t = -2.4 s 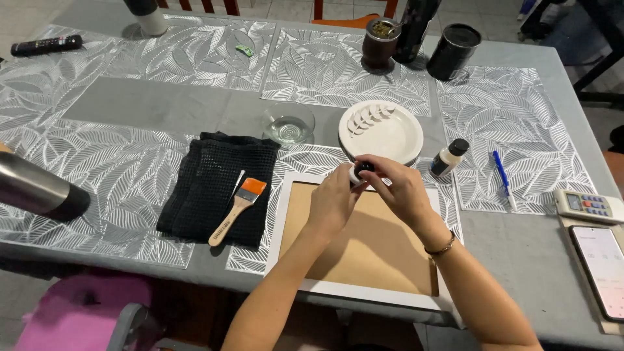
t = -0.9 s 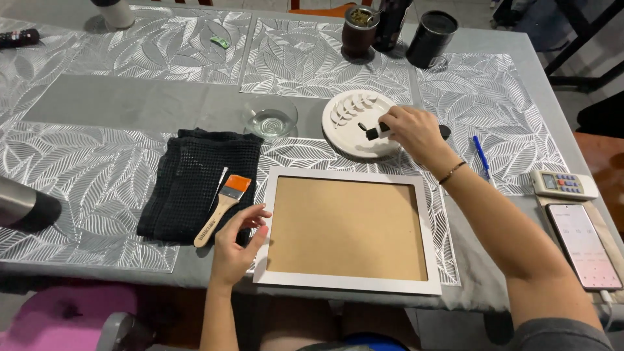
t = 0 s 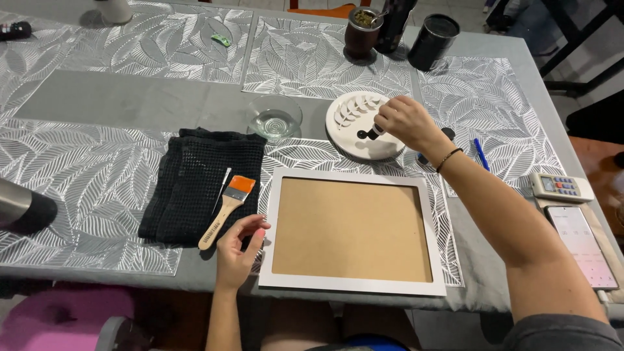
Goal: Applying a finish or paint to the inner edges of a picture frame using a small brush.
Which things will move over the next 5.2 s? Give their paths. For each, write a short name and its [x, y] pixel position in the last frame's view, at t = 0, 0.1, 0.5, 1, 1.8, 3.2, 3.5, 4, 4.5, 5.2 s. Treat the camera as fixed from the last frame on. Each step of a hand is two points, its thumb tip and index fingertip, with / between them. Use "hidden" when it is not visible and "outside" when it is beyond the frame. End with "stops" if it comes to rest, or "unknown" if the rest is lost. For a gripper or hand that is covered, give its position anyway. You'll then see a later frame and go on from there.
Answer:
small white paint bottle with black cap: [379, 130] [379, 131] [376, 130] [393, 117] [458, 178] [466, 171] stops
white picture frame with brown backing: [351, 231] [351, 231] [351, 231] [351, 231] [351, 231] [357, 234] [378, 225] [351, 234] [231, 266] [117, 266]
left hand: [261, 231]/[264, 219] [261, 232]/[264, 219] [260, 232]/[263, 219] [263, 230]/[266, 217] [266, 229]/[265, 215] [245, 246]/[250, 225] [240, 275]/[249, 239] [220, 256]/[255, 234] outside/[143, 324] outside
right hand: [391, 115]/[387, 122] [390, 116]/[388, 125] [390, 113]/[388, 124] [382, 129]/[393, 109] [449, 180]/[472, 158] [447, 238]/[446, 218] [471, 224]/[473, 191] [430, 182]/[412, 149] [249, 154]/[242, 150] [216, 183]/[223, 188]

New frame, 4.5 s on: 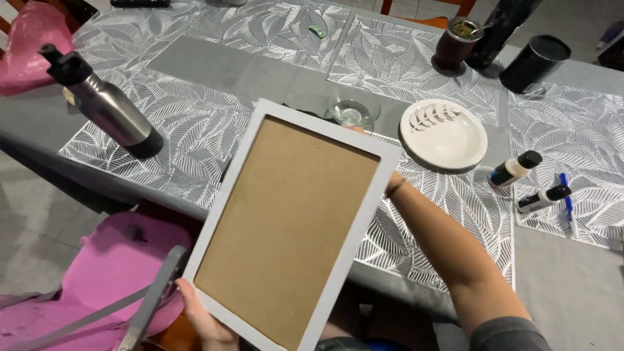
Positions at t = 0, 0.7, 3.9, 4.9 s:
white picture frame with brown backing: [288, 229] [205, 198] hidden [199, 186]
wide wooden brush with orange bristles: [300, 175] [301, 174] [390, 151] [390, 151]
black waffle-weave towel: [304, 111] [304, 111] [245, 125] [425, 255]
left hand: [179, 282]/[212, 251] [131, 302]/[149, 253] unknown
right hand: [337, 128]/[329, 124] [292, 153]/[297, 159] [291, 37]/[296, 13] [343, 214]/[358, 184]

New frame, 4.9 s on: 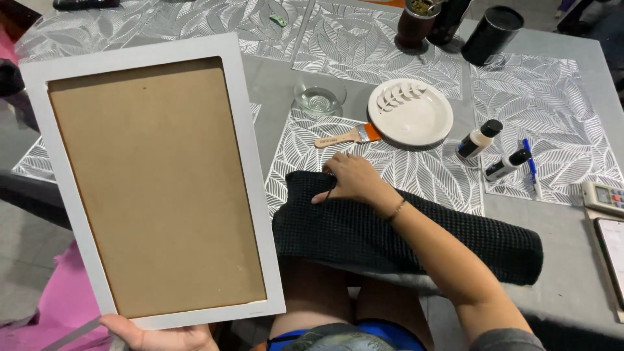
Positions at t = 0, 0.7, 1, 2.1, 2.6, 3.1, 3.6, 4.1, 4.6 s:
white picture frame with brown backing: [158, 190] [198, 170] [287, 142] [357, 136] [359, 138] [403, 106] [327, 115] [322, 142] [317, 143]
thin black-handled paintbrush: [330, 191] [406, 180] [472, 208] [524, 223] [494, 241] [471, 180] [475, 137] [459, 100] [452, 108]
black waffle-weave towel: [395, 232] [397, 221] [413, 229] [426, 220] [423, 226] [395, 224] stops
left hand: [101, 326]/[123, 260] [163, 261]/[156, 283] [212, 236]/[229, 199] [275, 201]/[298, 169] [275, 191]/[299, 173] [286, 202]/[325, 163] [281, 174]/[284, 190] [279, 215]/[275, 192] [269, 216]/[277, 227]
right hand: [315, 202]/[328, 170] [387, 181]/[388, 163] [451, 213]/[467, 212] [507, 207]/[523, 223] [481, 227]/[488, 206] [463, 146]/[467, 127] [478, 109]/[439, 103] [428, 107]/[435, 105] [424, 114]/[432, 111]

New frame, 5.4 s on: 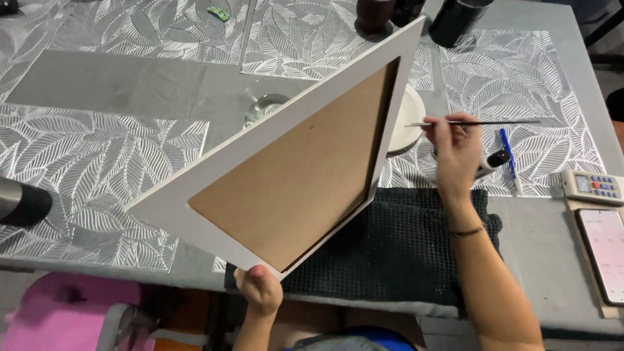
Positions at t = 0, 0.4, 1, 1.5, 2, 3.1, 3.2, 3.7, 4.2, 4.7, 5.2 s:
white picture frame with brown backing: [304, 168] [328, 168] [341, 161] [345, 161] stops
thin black-handled paintbrush: [470, 123] [387, 263] [336, 304] [335, 306] [330, 314] [325, 314] [330, 309] [335, 305] [328, 313] [334, 305] [340, 302]
left hand: [256, 273]/[265, 247] [264, 276]/[279, 263] [266, 274]/[281, 248] [267, 275]/[282, 245] [268, 277]/[282, 241] [265, 277]/[280, 242] [265, 276]/[280, 241] [265, 277]/[281, 242] [265, 275]/[280, 241] [266, 277]/[282, 244] [266, 278]/[283, 247]
right hand: [440, 126]/[445, 123] [387, 263]/[402, 262] [319, 295]/[327, 301] [315, 291]/[324, 302] [310, 300]/[319, 307] [307, 300]/[316, 307] [309, 297]/[319, 307] [312, 295]/[323, 303] [310, 296]/[320, 305] [316, 293]/[326, 299] [321, 289]/[330, 293]

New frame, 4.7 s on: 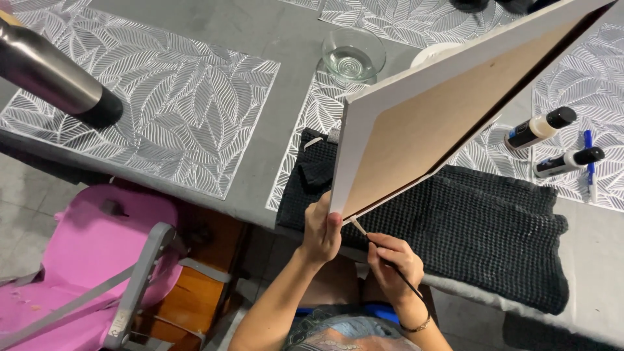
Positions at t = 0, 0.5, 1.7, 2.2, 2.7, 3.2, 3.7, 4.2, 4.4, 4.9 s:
white picture frame with brown backing: [449, 113] [446, 115] [441, 114] [439, 113] stops
thin black-handled paintbrush: [391, 261] [398, 260] [414, 249] [421, 240] [422, 237] [426, 237] [422, 239] [422, 246] [412, 248] [452, 227]
left hand: [335, 217]/[349, 193] [335, 218]/[349, 196] [334, 217]/[349, 197] [334, 216]/[349, 199] [334, 217]/[348, 201] [334, 217]/[349, 203] [334, 217]/[346, 208] [335, 217]/[346, 208] [334, 216]/[348, 203] [335, 216]/[347, 199]
right hand: [373, 247]/[384, 254] [379, 244]/[390, 249] [391, 233]/[400, 239] [403, 229]/[411, 233] [402, 227]/[411, 232] [405, 225]/[414, 229] [403, 226]/[411, 231] [399, 229]/[406, 234] [391, 233]/[399, 238] [444, 219]/[457, 228]

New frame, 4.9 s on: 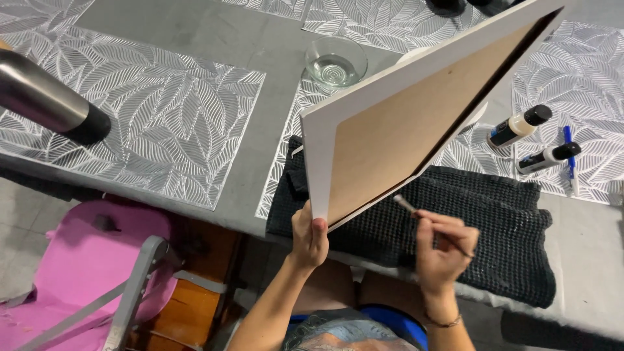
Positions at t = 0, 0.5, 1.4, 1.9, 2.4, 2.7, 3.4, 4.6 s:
white picture frame with brown backing: [411, 117] [393, 123] [390, 125] [391, 122] [397, 118] [400, 119] [404, 120] [406, 119]
thin black-handled paintbrush: [435, 227] [499, 116] [496, 120] [464, 220] [417, 232] [416, 231] stops
left hand: [319, 222]/[332, 204] [315, 218]/[327, 181] [316, 218]/[328, 180] [311, 222]/[320, 194] [312, 220]/[324, 193] stops
right hand: [427, 220]/[440, 228] [471, 108]/[479, 111] [469, 108]/[477, 113] [455, 211]/[471, 221] [401, 222]/[412, 228] [399, 220]/[410, 227] [398, 225]/[408, 230] [395, 226]/[405, 231]

